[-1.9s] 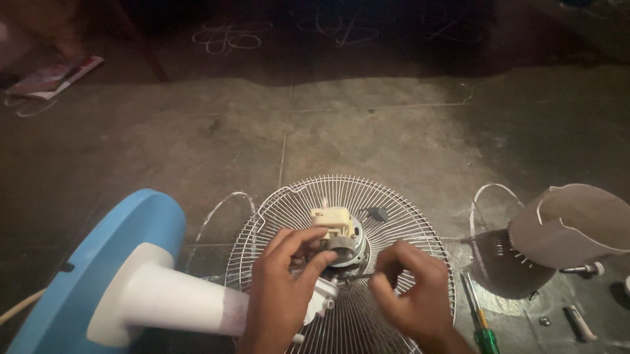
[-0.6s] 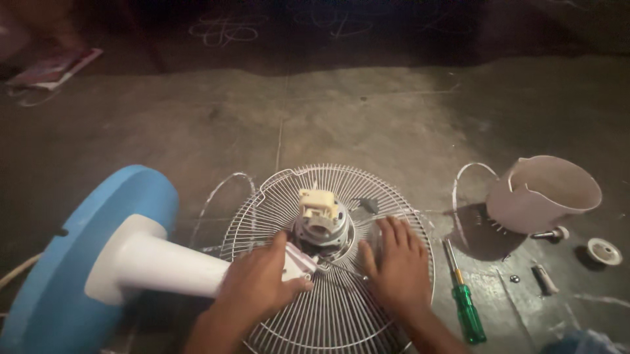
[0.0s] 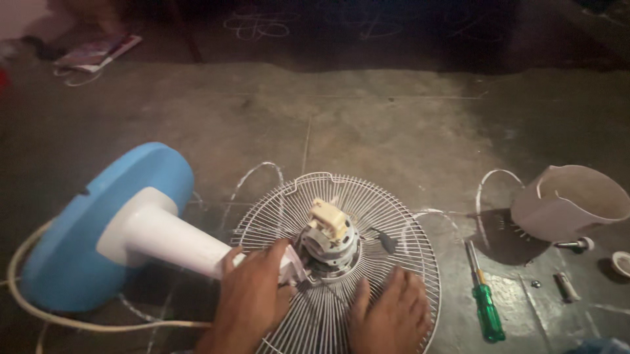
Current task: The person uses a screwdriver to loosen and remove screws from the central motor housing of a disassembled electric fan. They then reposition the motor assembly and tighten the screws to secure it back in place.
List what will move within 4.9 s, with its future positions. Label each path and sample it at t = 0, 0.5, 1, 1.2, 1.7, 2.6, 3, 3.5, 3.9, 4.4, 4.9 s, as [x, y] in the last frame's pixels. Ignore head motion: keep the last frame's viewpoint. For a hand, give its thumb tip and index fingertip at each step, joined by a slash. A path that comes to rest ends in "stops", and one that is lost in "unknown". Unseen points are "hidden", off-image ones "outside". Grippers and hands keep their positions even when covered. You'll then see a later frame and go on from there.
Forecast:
blue and white table fan with exposed motor and wire grille: [330, 250] [330, 252] [325, 254] [324, 254] [324, 257] [330, 253] [332, 244] [329, 255] [325, 259] [322, 266] [329, 267]
green-handled screwdriver: [482, 290] [482, 290] [482, 290] [482, 290] [482, 290] [482, 290] [482, 290] [482, 290] [482, 290] [475, 306] [423, 270]
left hand: [290, 294]/[287, 240] [335, 292]/[295, 208] [332, 272]/[307, 222] [328, 270]/[306, 221] [328, 271]/[307, 225] [275, 321]/[270, 228] [230, 271]/[243, 237] [231, 251]/[238, 222] [249, 236]/[248, 201] [338, 276]/[320, 221] [337, 289]/[332, 225]
right hand: [363, 281]/[403, 268] [371, 287]/[402, 271] [326, 266]/[342, 198] [318, 266]/[326, 208] [335, 261]/[334, 215] [378, 267]/[389, 219] [379, 267]/[400, 224] [360, 303]/[407, 276] [431, 303]/[456, 286] [475, 316]/[489, 308] [448, 279]/[462, 260]

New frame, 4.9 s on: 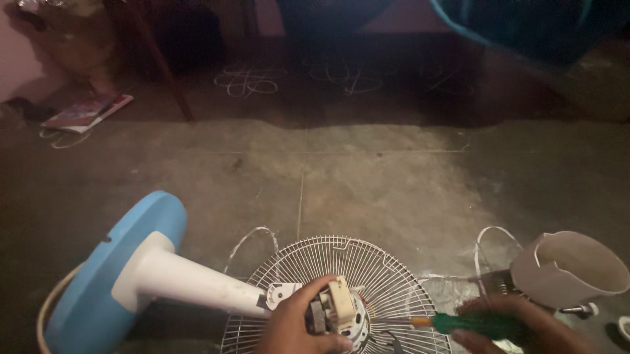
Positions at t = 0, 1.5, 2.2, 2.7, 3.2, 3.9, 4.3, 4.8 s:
blue and white table fan with exposed motor and wire grille: [341, 323] [339, 324] [338, 327] [341, 325] [345, 334] [347, 337] [347, 339] [344, 332]
green-handled screwdriver: [438, 323] [391, 284] [359, 296] [372, 308] [383, 311] [391, 330] [390, 341] [391, 349]
left hand: [352, 347]/[340, 275] [338, 306]/[338, 274] [340, 304]/[339, 276] [339, 305]/[341, 274] [375, 280]/[367, 272] [376, 285]/[366, 279] [374, 283]/[366, 276] [372, 282]/[367, 271]
right hand: [461, 329]/[472, 307] [406, 280]/[415, 235] [352, 243]/[351, 255] [357, 202]/[381, 245] [353, 217]/[355, 234] [349, 232]/[375, 242] [356, 248]/[364, 247] [350, 249]/[390, 243]

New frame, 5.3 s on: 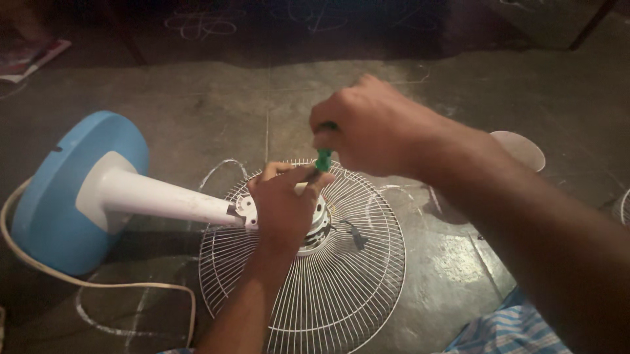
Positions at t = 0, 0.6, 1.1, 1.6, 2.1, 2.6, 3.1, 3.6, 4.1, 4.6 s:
right hand: [322, 138]/[326, 144] [303, 152]/[318, 128] [313, 148]/[319, 149] [326, 145]/[313, 141] [312, 130]/[336, 132] [327, 136]/[315, 134] [307, 129]/[359, 142] [301, 136]/[323, 128] [318, 150]/[300, 149] [315, 136]/[321, 138]

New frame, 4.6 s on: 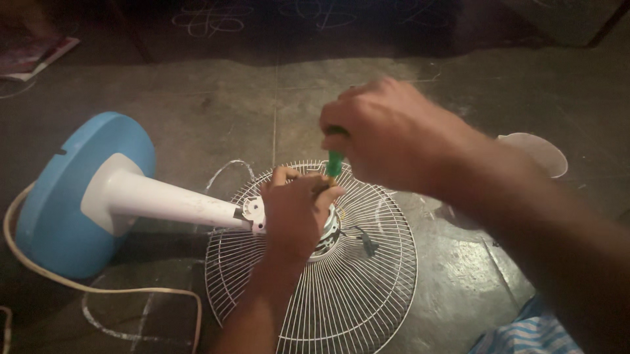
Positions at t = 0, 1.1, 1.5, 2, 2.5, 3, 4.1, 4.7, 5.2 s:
green-handled screwdriver: [334, 169] [325, 161] [329, 157] [329, 158] [331, 160] [327, 157] [338, 157] [379, 158] [414, 209]
left hand: [345, 192]/[333, 184] [337, 172]/[331, 159] [341, 169]/[332, 157] [343, 168]/[333, 152] [336, 172]/[335, 153] [336, 169]/[331, 151] [334, 200]/[321, 194] [335, 194]/[329, 173] [332, 196]/[329, 186]
right hand: [326, 140]/[332, 142] [325, 150]/[313, 131] [338, 146]/[328, 132] [334, 149]/[334, 129] [330, 153]/[338, 128] [333, 155]/[328, 119] [343, 142]/[348, 110] [395, 144]/[406, 116] [436, 208]/[442, 181]

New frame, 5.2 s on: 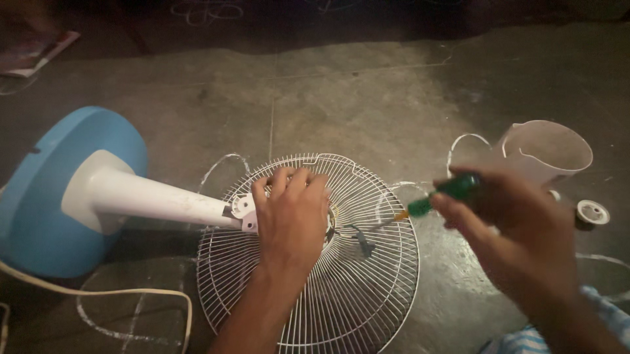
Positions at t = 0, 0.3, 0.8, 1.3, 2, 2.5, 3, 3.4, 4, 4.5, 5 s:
green-handled screwdriver: [417, 208] [427, 220] [432, 216] [427, 218] stops
left hand: [329, 194]/[327, 183] [324, 193]/[324, 177] [323, 196]/[328, 184] [321, 196]/[321, 186] [309, 208]/[312, 205] [314, 196]/[312, 191] [312, 213]/[315, 209] [314, 215]/[314, 208] [315, 218]/[315, 208] stops
right hand: [442, 208]/[449, 178] [464, 212]/[460, 190] [473, 199]/[460, 196] [464, 200]/[453, 195] [463, 199]/[453, 197] [465, 199]/[456, 196] [463, 200]/[455, 196] [463, 198]/[454, 193] [460, 199]/[453, 195] stops

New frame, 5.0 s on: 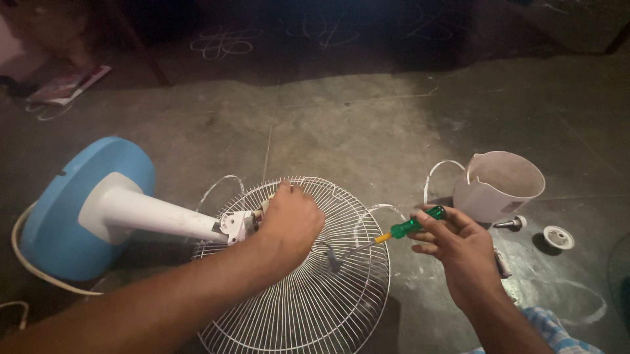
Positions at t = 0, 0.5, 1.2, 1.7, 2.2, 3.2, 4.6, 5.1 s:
green-handled screwdriver: [397, 231] [396, 231] [396, 231] [397, 232] [396, 232] [396, 233] [468, 281] [465, 288]
left hand: [295, 233]/[298, 225] [295, 229]/[296, 218] [295, 226]/[298, 219] [292, 233]/[295, 216] [295, 226]/[300, 214] [288, 242]/[295, 217] [302, 234]/[293, 220] [319, 239]/[303, 194]
right hand: [425, 217]/[421, 212] [425, 216]/[421, 211] [424, 216]/[421, 212] [423, 216]/[420, 212] [423, 216]/[420, 212] [422, 216]/[419, 213] [458, 237]/[470, 230] unknown

